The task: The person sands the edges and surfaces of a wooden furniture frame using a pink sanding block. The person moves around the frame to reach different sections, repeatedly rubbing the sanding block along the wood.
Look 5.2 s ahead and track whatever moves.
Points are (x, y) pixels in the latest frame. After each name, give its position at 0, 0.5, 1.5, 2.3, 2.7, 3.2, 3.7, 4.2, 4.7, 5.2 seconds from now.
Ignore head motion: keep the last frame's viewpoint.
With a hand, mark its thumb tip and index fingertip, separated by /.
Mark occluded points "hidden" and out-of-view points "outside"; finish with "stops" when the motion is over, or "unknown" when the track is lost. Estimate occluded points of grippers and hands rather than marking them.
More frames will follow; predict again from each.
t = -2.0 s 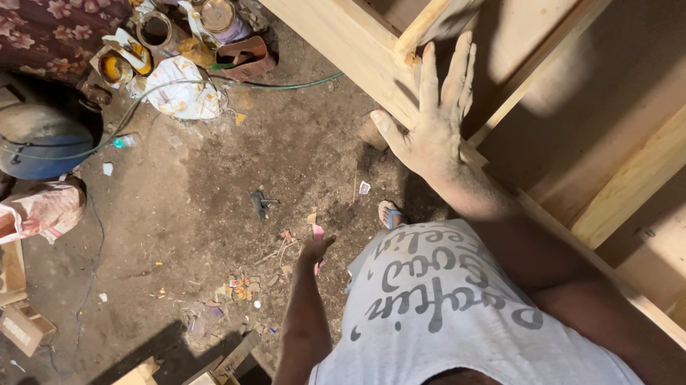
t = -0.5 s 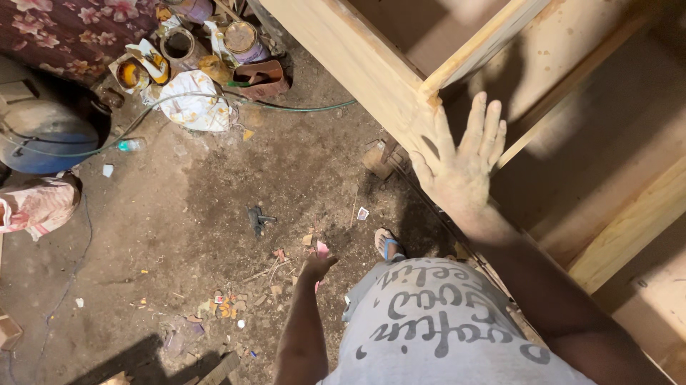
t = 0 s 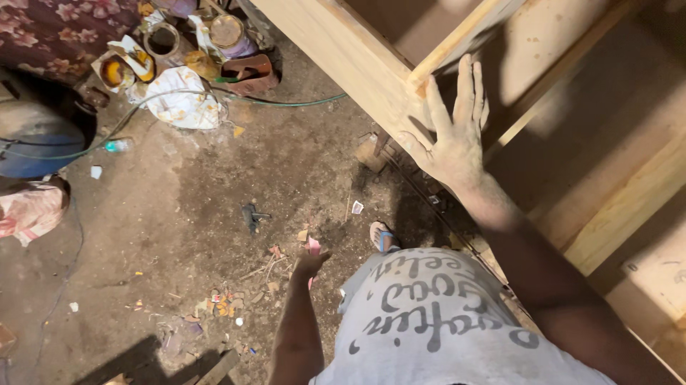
pink sanding block: (313, 249) (313, 254) (317, 246) (319, 247) (325, 239) (331, 246) (331, 249) (331, 245) (329, 248) (335, 241)
left hand: (332, 252)/(312, 254) (333, 256)/(312, 257) (336, 249)/(310, 246) (337, 252)/(311, 250) (344, 244)/(322, 235) (350, 249)/(328, 243) (350, 253)/(327, 247) (349, 251)/(324, 245) (347, 251)/(321, 245) (351, 245)/(331, 238)
right hand: (400, 136)/(432, 81) (419, 147)/(451, 98) (425, 139)/(450, 90) (414, 141)/(443, 93) (384, 177)/(396, 133) (415, 150)/(456, 98) (405, 149)/(452, 95) (412, 152)/(454, 104) (349, 197)/(365, 151) (441, 170)/(478, 125)

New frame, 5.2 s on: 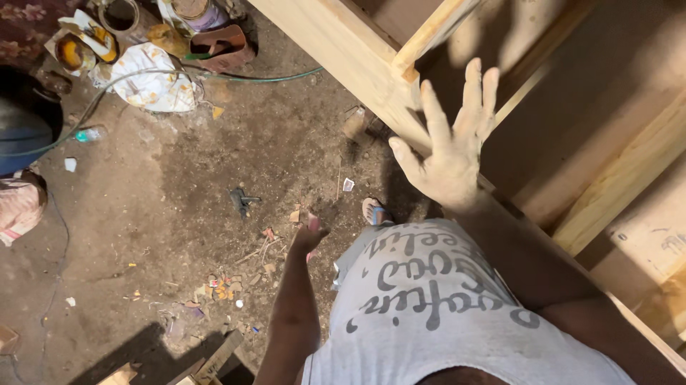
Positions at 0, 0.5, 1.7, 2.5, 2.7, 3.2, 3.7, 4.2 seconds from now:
left hand: (330, 228)/(310, 224) (327, 235)/(311, 233) (328, 234)/(303, 231) (328, 236)/(303, 234) (329, 236)/(304, 234) (330, 234)/(308, 231) (329, 234)/(304, 229) (328, 238)/(305, 238)
right hand: (397, 140)/(427, 88) (376, 144)/(390, 93) (376, 115)/(404, 74) (380, 139)/(401, 83) (386, 119)/(411, 61) (383, 109)/(402, 60) (373, 117)/(411, 53) (375, 117)/(413, 59)

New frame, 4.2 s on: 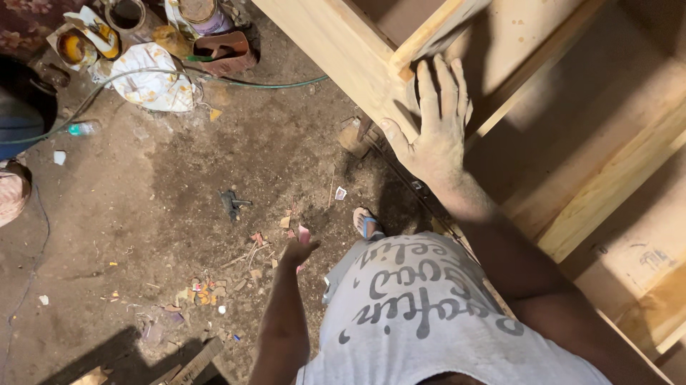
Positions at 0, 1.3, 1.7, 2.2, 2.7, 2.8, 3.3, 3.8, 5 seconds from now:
pink sanding block: (303, 236) (339, 161) (300, 196) (289, 254) (295, 256) (297, 270) (322, 327) (315, 237) (330, 253)
left hand: (323, 240)/(299, 239) (315, 152)/(355, 141) (318, 195)/(313, 185) (309, 247)/(305, 250) (313, 255)/(308, 262) (312, 270)/(307, 278) (337, 313)/(338, 332) (332, 240)/(326, 247) (352, 258)/(323, 242)
right hand: (383, 121)/(426, 66) (406, 195)/(408, 141) (432, 148)/(456, 102) (456, 64)/(465, 63) (448, 78)/(466, 57) (466, 56)/(469, 48) (445, 53)/(460, 29) (451, 159)/(455, 140) (504, 42)/(452, 73)

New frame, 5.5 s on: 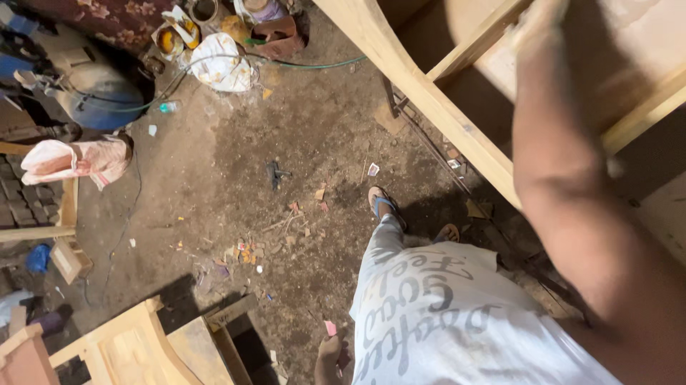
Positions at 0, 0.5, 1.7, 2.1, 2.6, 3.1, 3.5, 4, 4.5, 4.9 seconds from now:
pink sanding block: (331, 330) (318, 211) (595, 168) (600, 158) (550, 164) (540, 186) (585, 133) (543, 142) (614, 67) (536, 129)
left hand: (348, 318)/(346, 331) (336, 207)/(329, 216) (340, 288)/(329, 295) (348, 271)/(337, 272) (344, 263)/(337, 265) (336, 292)/(330, 302) (341, 265)/(334, 268) (338, 276)/(334, 285) (325, 285)/(325, 293) (332, 346)/(328, 351)
right hand: outside/(522, 7) (523, 160)/(519, 137) (588, 199)/(575, 174) (587, 189)/(581, 170) (552, 191)/(542, 173) (562, 191)/(552, 172) (550, 187)/(543, 172) (558, 159)/(556, 137) (643, 64)/(631, 58) (526, 156)/(538, 123)

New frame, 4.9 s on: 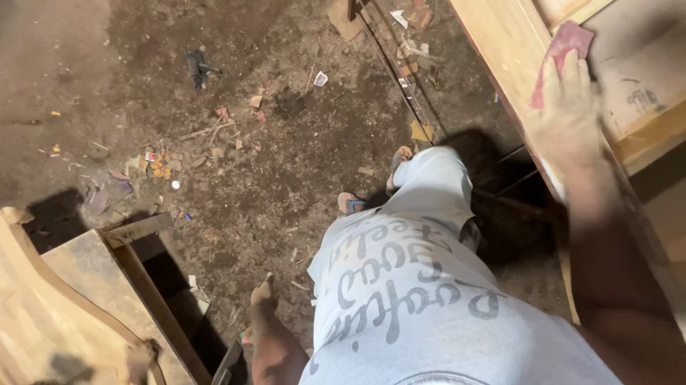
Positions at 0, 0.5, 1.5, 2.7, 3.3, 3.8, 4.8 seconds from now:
pink sanding block: (562, 59) (520, 2) hidden (484, 29) outside outside outside
left hand: (273, 265)/(267, 268) (272, 207)/(270, 213) (269, 177)/(261, 183) (268, 184)/(264, 189) (276, 173)/(267, 175) (281, 177)/(278, 184) (296, 147)/(284, 148)
right hand: (537, 91)/(566, 52) (466, 25)/outside (499, 143)/(557, 114) (464, 67)/(488, 9) (438, 3)/outside outside (439, 12)/outside

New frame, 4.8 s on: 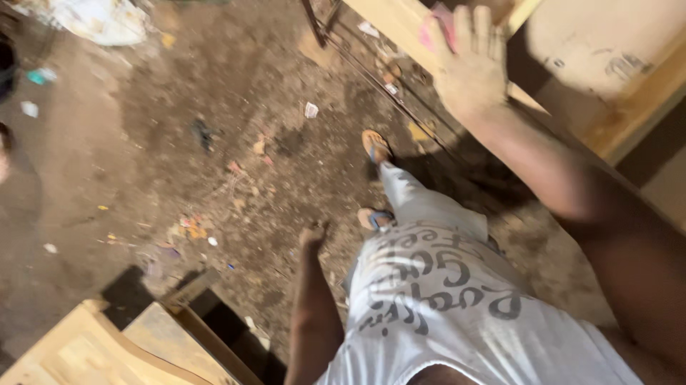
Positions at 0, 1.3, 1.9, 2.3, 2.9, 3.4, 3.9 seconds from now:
pink sanding block: (442, 30) (420, 20) (448, 104) (616, 332) (498, 185) (471, 154) (443, 124)
left hand: (332, 218)/(320, 220) (306, 199)/(294, 202) (313, 239)/(298, 239) (332, 228)/(317, 219) (334, 256)/(317, 252) (325, 275)/(311, 277) (357, 288)/(333, 279)
right hand: (441, 70)/(437, 24) (404, 53)/outside (432, 134)/(439, 93) (583, 337)/(613, 326) (429, 197)/(479, 157) unknown

